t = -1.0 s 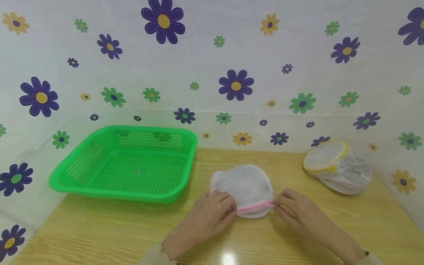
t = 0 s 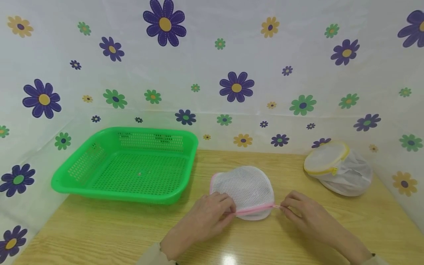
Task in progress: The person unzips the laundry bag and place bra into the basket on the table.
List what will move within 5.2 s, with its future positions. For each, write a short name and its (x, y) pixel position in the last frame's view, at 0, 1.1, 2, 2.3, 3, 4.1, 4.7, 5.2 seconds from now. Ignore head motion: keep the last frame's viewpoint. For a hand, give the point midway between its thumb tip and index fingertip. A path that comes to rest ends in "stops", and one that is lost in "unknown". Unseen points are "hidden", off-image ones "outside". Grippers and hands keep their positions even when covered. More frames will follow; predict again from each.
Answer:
white mesh laundry bag with pink zipper: (244, 192) (248, 191) (255, 190) (256, 189) (253, 186) (257, 188) (264, 173) (261, 173)
beige-pink satin bra: hidden hidden (259, 186) (261, 187) (262, 184) (272, 178) (277, 165) (273, 165)
left hand: (226, 209) (224, 185) (236, 177) (227, 177) (212, 189) (212, 187) (171, 186) (149, 193)
right hand: (271, 205) (259, 197) (247, 197) (245, 197) (256, 195) (276, 177) (277, 167) (275, 169)

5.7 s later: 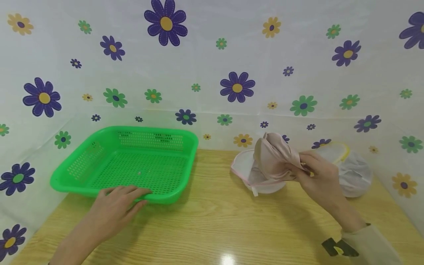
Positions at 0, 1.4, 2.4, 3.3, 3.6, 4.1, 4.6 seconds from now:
beige-pink satin bra: (273, 158) (257, 121) (216, 98) (171, 135) (169, 150) (165, 161) (163, 172)
left hand: (148, 193) (136, 194) stops
right hand: (276, 161) (260, 130) (226, 108) (179, 137) (175, 148) (172, 157) (167, 162)

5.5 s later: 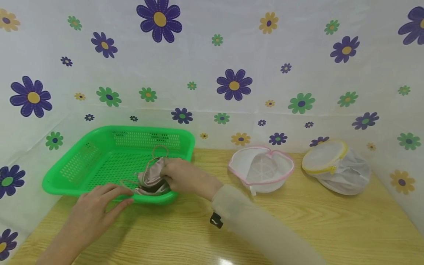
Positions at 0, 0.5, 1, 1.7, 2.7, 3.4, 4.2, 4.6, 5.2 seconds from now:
white mesh laundry bag with pink zipper: (261, 169) (261, 169) (261, 169) (261, 170) (228, 165) stops
white mesh laundry bag with yellow zipper: (336, 167) (336, 167) (336, 167) (336, 167) (336, 167) (336, 167) (330, 170) (311, 183) (277, 203)
right hand: (160, 175) (168, 165) (231, 155) (269, 179) (240, 167) (272, 152) (312, 170) (298, 187) (275, 212)

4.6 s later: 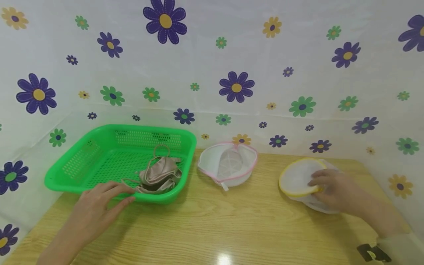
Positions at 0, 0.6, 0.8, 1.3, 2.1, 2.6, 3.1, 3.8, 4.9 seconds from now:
white mesh laundry bag with yellow zipper: (311, 185) (277, 203) (267, 208) (243, 215) (248, 212) (251, 213) (253, 210) stops
left hand: (133, 193) (133, 193) (136, 193) (163, 197) (228, 217) (240, 215) (246, 210) (246, 204) (247, 204)
right hand: (298, 188) (275, 213) (265, 217) (245, 220) (258, 204) (255, 199) (254, 186) (259, 196) (263, 196)

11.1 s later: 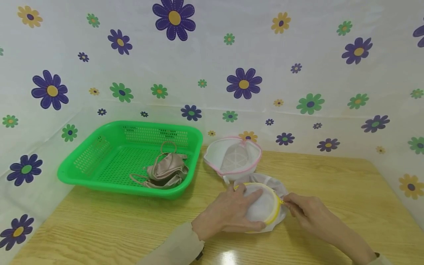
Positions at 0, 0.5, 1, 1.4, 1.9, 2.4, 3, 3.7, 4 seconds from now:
left hand: (254, 201) (254, 200) (254, 201) (254, 201) (254, 200) (254, 199) (250, 208) stops

